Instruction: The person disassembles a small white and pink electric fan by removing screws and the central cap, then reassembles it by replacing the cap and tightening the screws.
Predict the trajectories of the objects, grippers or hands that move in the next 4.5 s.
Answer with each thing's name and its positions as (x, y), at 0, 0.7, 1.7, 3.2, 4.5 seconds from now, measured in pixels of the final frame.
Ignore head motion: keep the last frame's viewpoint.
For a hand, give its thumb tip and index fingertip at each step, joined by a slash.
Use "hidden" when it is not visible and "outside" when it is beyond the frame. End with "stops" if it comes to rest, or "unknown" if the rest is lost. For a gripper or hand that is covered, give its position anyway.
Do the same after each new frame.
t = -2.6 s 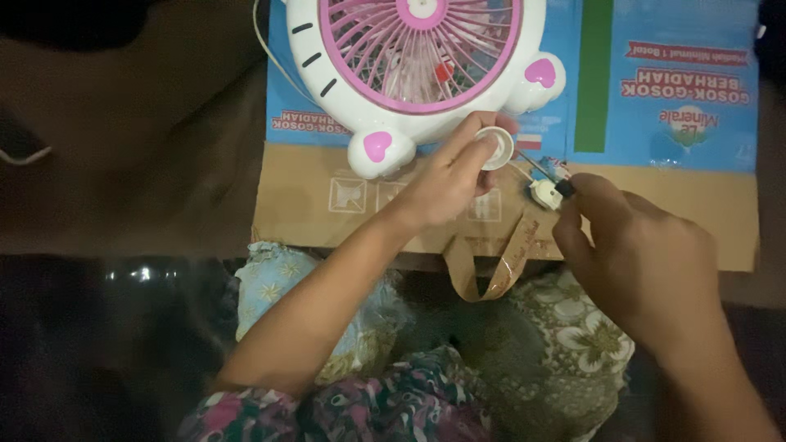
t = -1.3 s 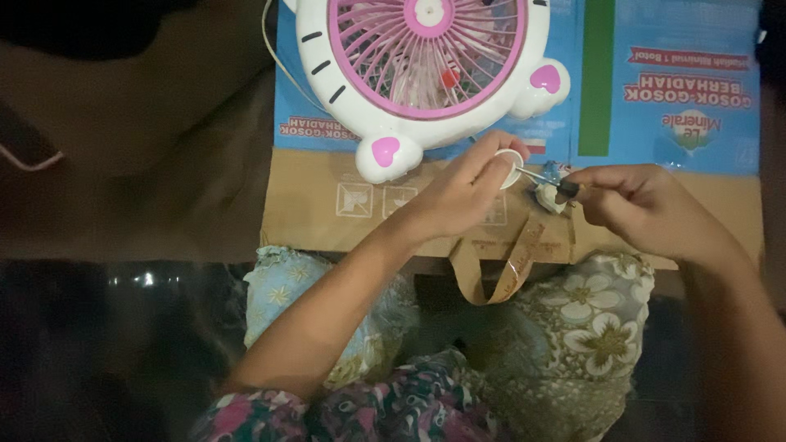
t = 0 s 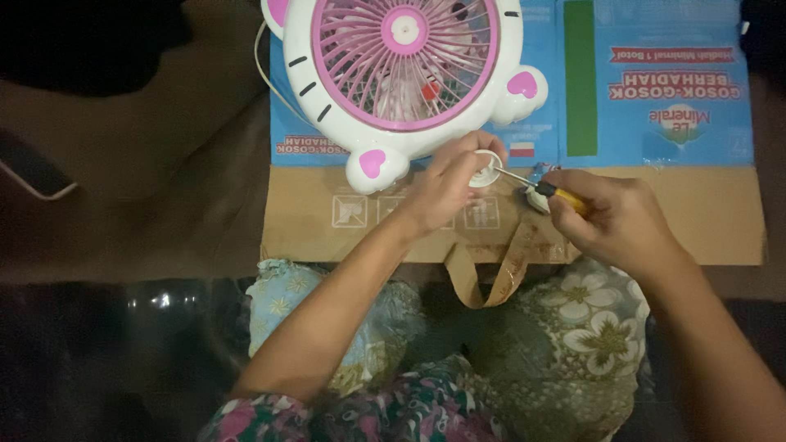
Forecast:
white round fan cap: (485, 168) (482, 153) (480, 149) hidden (511, 143)
yellow-handled screwdriver: (549, 190) (528, 198) (513, 204) (533, 206) (524, 183)
left hand: (485, 156)/(500, 163) (479, 141)/(499, 138) (477, 135)/(495, 131) (483, 128)/(510, 127) (502, 144)/(524, 120)
right hand: (553, 202)/(550, 179) (531, 212)/(547, 219) (514, 217)/(515, 202) (546, 215)/(538, 223) (507, 165)/(520, 142)

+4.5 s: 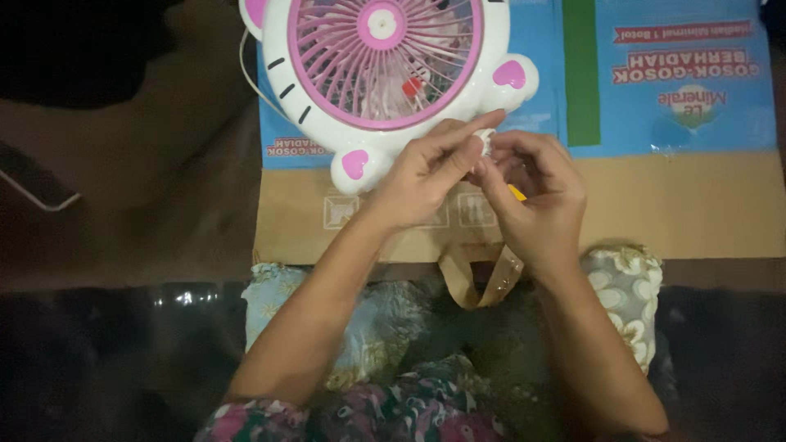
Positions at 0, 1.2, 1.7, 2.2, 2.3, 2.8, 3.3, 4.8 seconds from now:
white round fan cap: (484, 142) (433, 39) outside (366, 16) (365, 18) (383, 10) (402, 4) outside
left hand: (474, 145)/(498, 118) (373, 71)/(361, 42) (383, 78)/(352, 33) (376, 79)/(345, 30) (376, 82)/(349, 32) (368, 84)/(351, 30) (390, 79)/(342, 33) (394, 81)/(327, 38)
right hand: (480, 165)/(493, 141) (448, 28)/(434, 15) (394, 15)/outside (381, 30)/(351, 2) (380, 32)/(349, 7) (387, 21)/outside (388, 18)/outside (376, 18)/outside

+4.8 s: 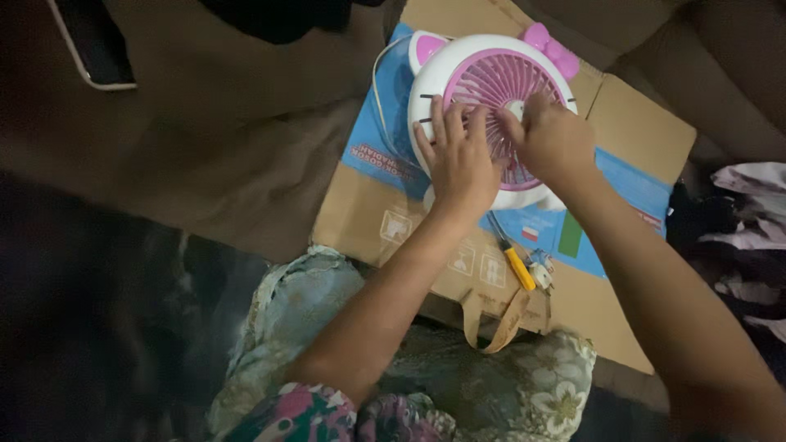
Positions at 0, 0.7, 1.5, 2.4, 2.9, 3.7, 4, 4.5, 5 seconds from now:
white round fan cap: (516, 112) (514, 110) (516, 107) (510, 116) (517, 121) (522, 120) (533, 106) (560, 118) (556, 142)
left hand: (503, 163)/(484, 110) (502, 157)/(482, 108) (504, 158)/(483, 107) (504, 166)/(483, 109) (505, 173)/(482, 115) (511, 166)/(484, 111) (510, 164)/(483, 110) (515, 164)/(493, 111) (545, 151)/(543, 137)
right hand: (501, 114)/(535, 119) (501, 105)/(529, 112) (504, 100)/(526, 113) (500, 114)/(517, 116) (528, 141)/(530, 97) (511, 132)/(522, 102) (529, 125)/(532, 92) (574, 123)/(564, 101) (569, 152)/(559, 125)

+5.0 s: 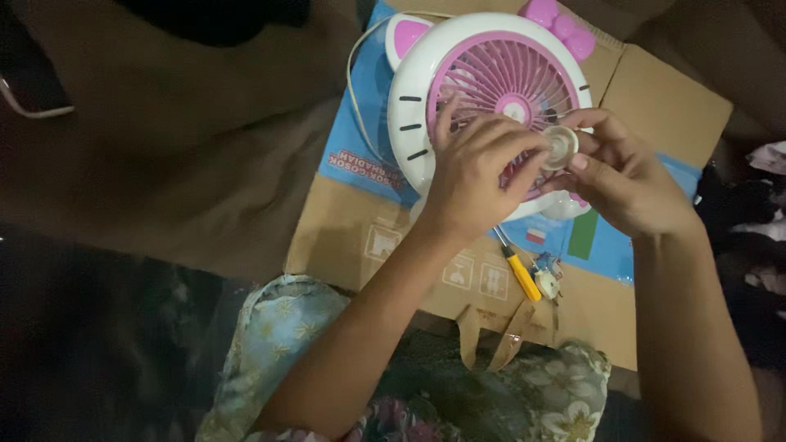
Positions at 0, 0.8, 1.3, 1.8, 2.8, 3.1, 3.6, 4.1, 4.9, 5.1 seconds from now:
white round fan cap: (558, 147) (538, 114) (517, 112) hidden hidden hidden hidden (531, 118) (564, 123) (557, 138)
left hand: (544, 160)/(542, 143) (491, 142)/(484, 117) (485, 144)/(476, 111) (483, 145)/(474, 107) (500, 150)/(471, 103) (500, 148)/(471, 105) (479, 151)/(467, 105) (505, 175)/(484, 116) (524, 148)/(515, 124) (549, 160)/(550, 137)
right hand: (574, 159)/(563, 125) (537, 135)/(542, 95) (526, 131)/(511, 94) (502, 109)/(533, 103) (517, 80)/(535, 83) (502, 107)/(520, 89) (518, 102)/(533, 103) (550, 132)/(568, 106) (594, 112)/(554, 120) (580, 125)/(543, 125)

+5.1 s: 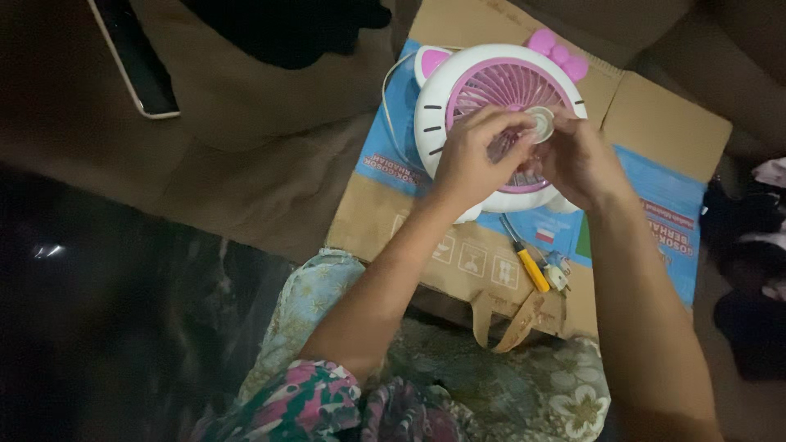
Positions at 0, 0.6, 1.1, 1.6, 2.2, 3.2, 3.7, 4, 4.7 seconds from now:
white round fan cap: (537, 124) (535, 123) (532, 120) (541, 124) (537, 124) (553, 140) (602, 214) (614, 219) (564, 103)
left hand: (528, 136)/(528, 120) (528, 135)/(524, 117) (526, 134)/(518, 107) (529, 136)/(528, 111) (526, 129)/(526, 107) (539, 143)/(547, 117) (469, 133)/(471, 116) (405, 129)/(378, 104) (446, 158)/(403, 127)
right hand: (557, 117)/(528, 120) (552, 120)/(531, 110) (546, 131)/(529, 107) (550, 131)/(539, 120) (539, 129)/(539, 114) (577, 144)/(561, 128) (626, 222)/(607, 203) (637, 225)/(619, 208) (576, 110)/(570, 94)

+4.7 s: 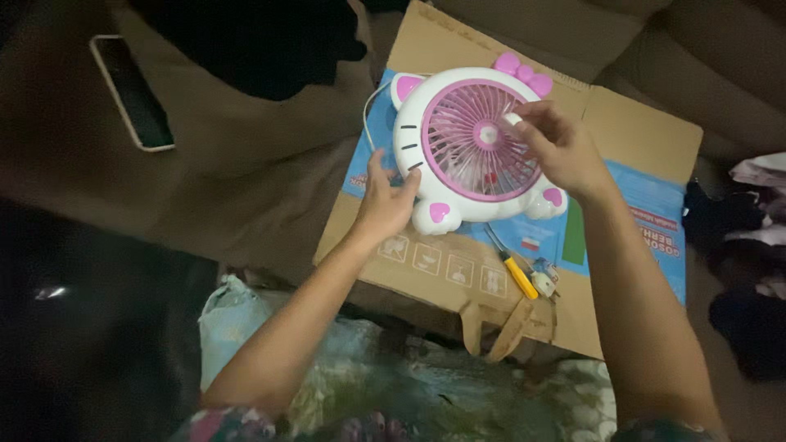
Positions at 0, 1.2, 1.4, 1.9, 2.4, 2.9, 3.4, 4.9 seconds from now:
white round fan cap: (512, 123) (486, 109) (484, 111) (475, 116) (481, 119) (478, 114) (487, 124) (471, 114)
left hand: (416, 175)/(377, 151) (432, 184)/(385, 140) stops
right hand: (522, 128)/(517, 115) (493, 119)/(487, 104) (488, 122)/(484, 104) (484, 129)/(469, 105) (476, 124)/(495, 119) (479, 114)/(490, 94) (480, 119)/(504, 126) (481, 130)/(472, 106)

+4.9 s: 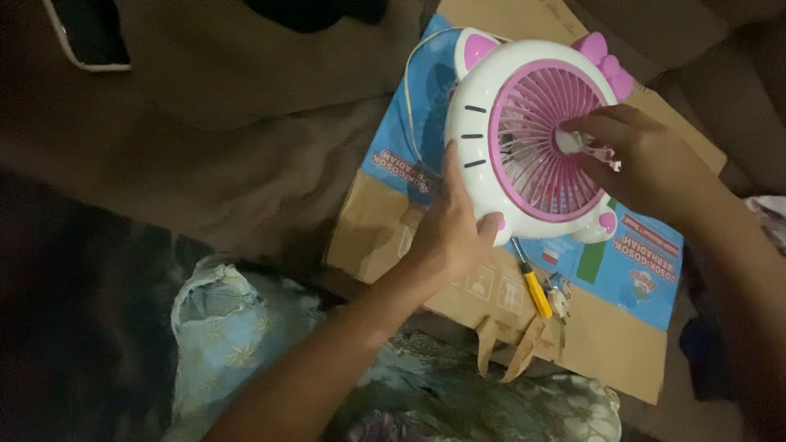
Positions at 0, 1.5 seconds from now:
white round fan cap: (569, 139) (551, 139)
right hand: (577, 164)/(571, 128) (540, 144)/(565, 153)

